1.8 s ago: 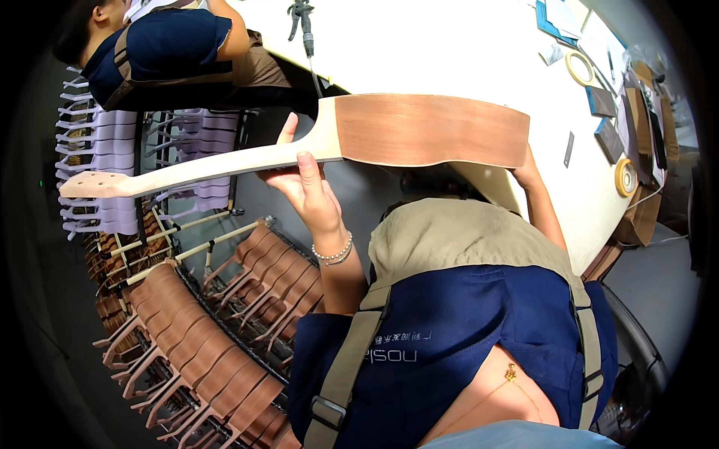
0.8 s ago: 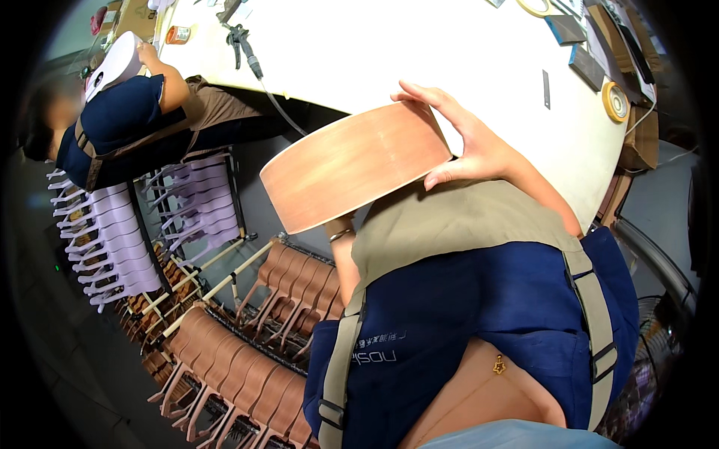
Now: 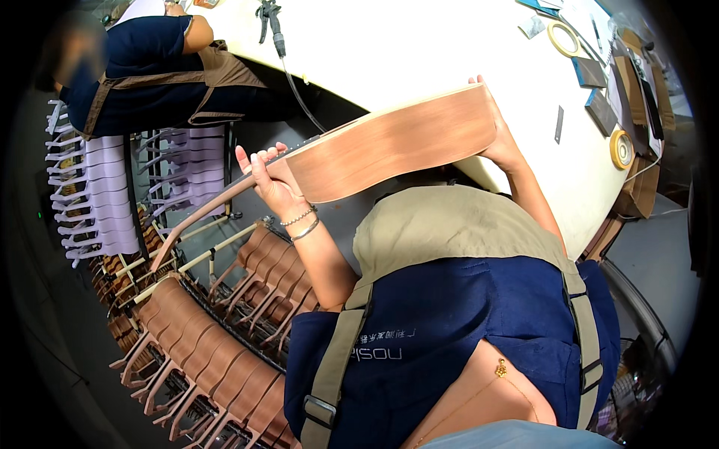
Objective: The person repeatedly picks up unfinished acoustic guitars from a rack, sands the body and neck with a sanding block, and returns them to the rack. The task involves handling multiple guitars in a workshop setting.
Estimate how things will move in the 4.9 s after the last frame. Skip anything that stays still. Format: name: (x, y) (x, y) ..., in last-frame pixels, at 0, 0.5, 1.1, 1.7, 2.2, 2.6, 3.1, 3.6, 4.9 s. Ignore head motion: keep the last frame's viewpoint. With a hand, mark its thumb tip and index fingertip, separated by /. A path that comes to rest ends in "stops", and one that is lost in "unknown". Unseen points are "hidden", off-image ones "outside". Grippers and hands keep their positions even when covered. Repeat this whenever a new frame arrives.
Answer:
unfinished wooden guitar: (393, 144) (412, 124) (378, 97) (371, 105) (380, 99) (405, 103) (451, 109) (459, 104) (306, 285)
left hand: (254, 157)/(241, 147) (261, 159)/(249, 104) (237, 148)/(254, 116) (244, 174)/(269, 157) (239, 169)/(256, 141) (243, 178)/(254, 132) (323, 136)/(285, 101) (338, 131)/(290, 94) (249, 295)/(245, 298)
right hand: (456, 151)/(477, 77) (475, 130)/(469, 65) (486, 99)/(490, 78) (518, 108)/(469, 77) (531, 92)/(485, 72) (487, 119)/(488, 91) (489, 127)/(487, 103) (493, 112)/(485, 96) (424, 126)/(405, 155)

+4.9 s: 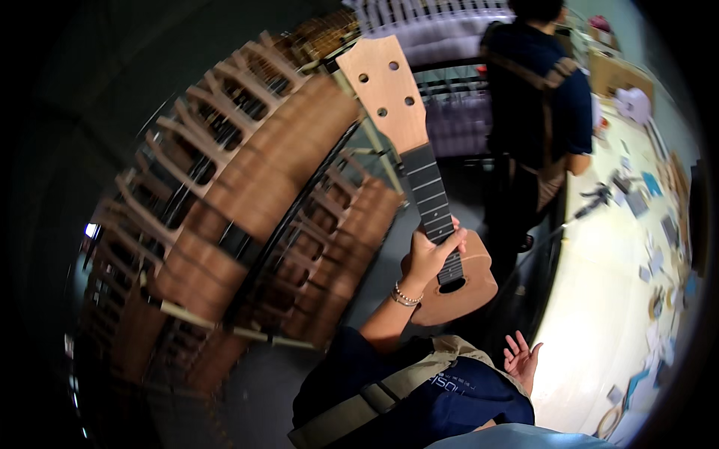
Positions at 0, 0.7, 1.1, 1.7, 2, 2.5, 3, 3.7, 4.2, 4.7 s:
unfinished wooden guitar: (452, 275) (322, 251) (314, 250) (323, 257) (292, 285) (218, 240) (223, 241) (195, 223) hidden hidden
unfinished wooden guitar: (238, 211) (238, 211) (238, 211) (238, 211) (238, 211) (238, 211) (238, 211) (246, 213) (460, 281) (532, 320)
left hand: (460, 229)/(454, 224) (320, 243)/(317, 241) (324, 232)/(325, 233) (340, 240)/(335, 242) (271, 225)/(244, 210) (174, 184)/(161, 180) (182, 193)/(164, 194) (184, 176)/(188, 172) (366, 177)/(372, 176) (483, 208)/(501, 219)
right hand: (544, 340)/(519, 332) (484, 289)/(462, 291) (470, 287)/(448, 289) (493, 303)/(470, 302) (491, 301)/(472, 300) (459, 270)/(445, 272) (442, 266)/(431, 268) (460, 286)/(449, 286) (511, 327)/(506, 320) (555, 377)/(557, 363)

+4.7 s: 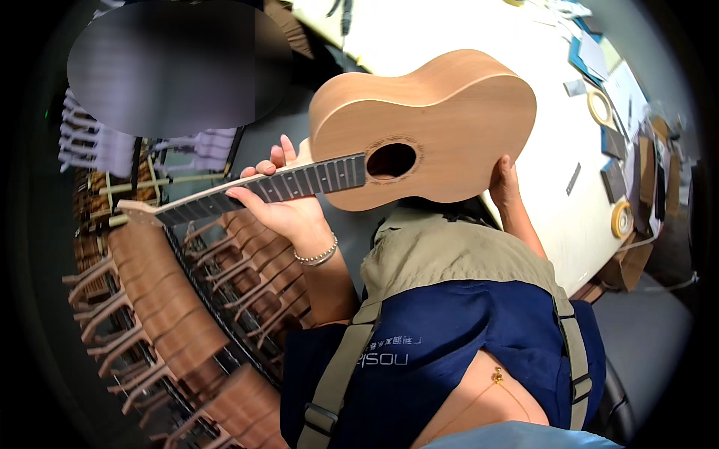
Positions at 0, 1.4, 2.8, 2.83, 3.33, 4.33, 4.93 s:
unfinished wooden guitar: (425, 137) (426, 124) (426, 108) (426, 108) (422, 106) (430, 118) (418, 151)
left hand: (226, 197)/(251, 172) (280, 110)/(315, 112) (262, 126)/(290, 121) (262, 126)/(289, 121) (261, 123)/(287, 119) (278, 121)/(314, 115) (281, 124)/(306, 122)
right hand: (506, 157)/(492, 136) (435, 125)/(444, 85) (555, 142)/(524, 106) (556, 143)/(525, 105) (555, 135)/(533, 96) (435, 140)/(449, 99) (568, 83)/(573, 100)

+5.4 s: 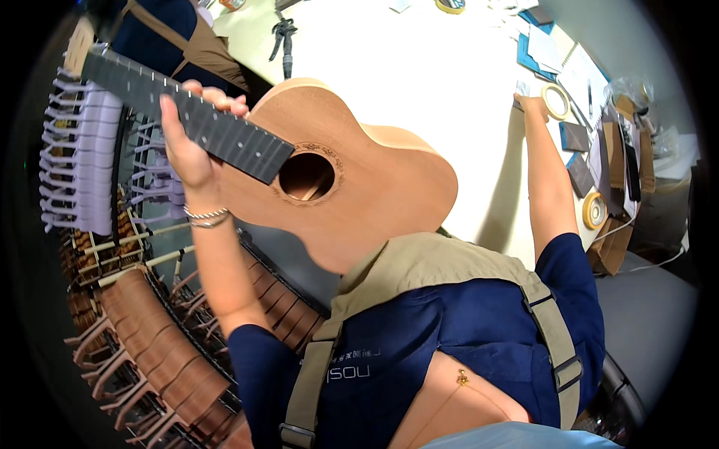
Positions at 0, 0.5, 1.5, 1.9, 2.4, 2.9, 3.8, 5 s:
unfinished wooden guitar: (337, 185) (332, 220) (330, 217) (328, 217) (327, 217) (349, 157) (382, 192) (366, 172)
small pale sanding block: (525, 89) (503, 104) (375, 194) (368, 182) (373, 169) (498, 53) stops
left hand: (165, 104)/(202, 90) (186, 100)/(222, 97) (205, 100)/(235, 102) (203, 98)/(233, 100) (200, 101)/(231, 104) (169, 159)/(191, 142) (201, 190)/(224, 155) (254, 178)/(235, 171)
right hand: (516, 98)/(533, 106) (457, 123)/(453, 106) (385, 201)/(371, 180) (380, 196)/(366, 174) (373, 177)/(362, 155) (480, 171)/(450, 150) (486, 155)/(460, 159) (441, 174)/(462, 130)

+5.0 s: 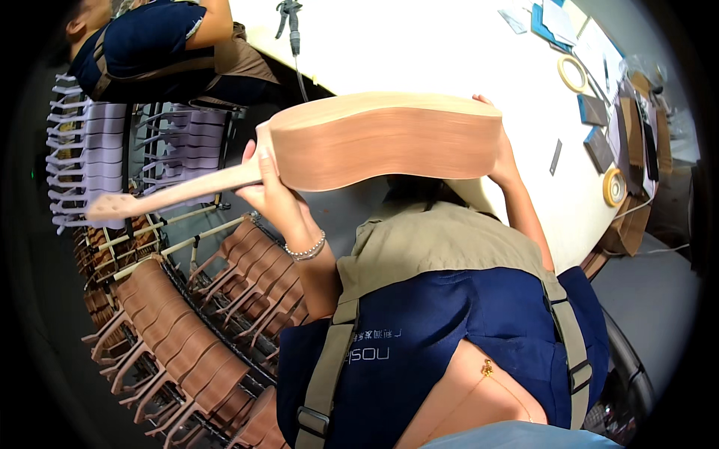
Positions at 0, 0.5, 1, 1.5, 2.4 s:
unfinished wooden guitar: (384, 140) (368, 154) (352, 183) (377, 140) (401, 155)
left hand: (265, 152)/(246, 147) (255, 178)/(267, 177) (290, 172)/(303, 160) (303, 174)/(316, 164) (254, 157)/(243, 146)
right hand: (461, 142)/(481, 97) (449, 155)/(459, 100) (431, 212)/(430, 102) (474, 139)/(445, 101) (464, 178)/(477, 102)

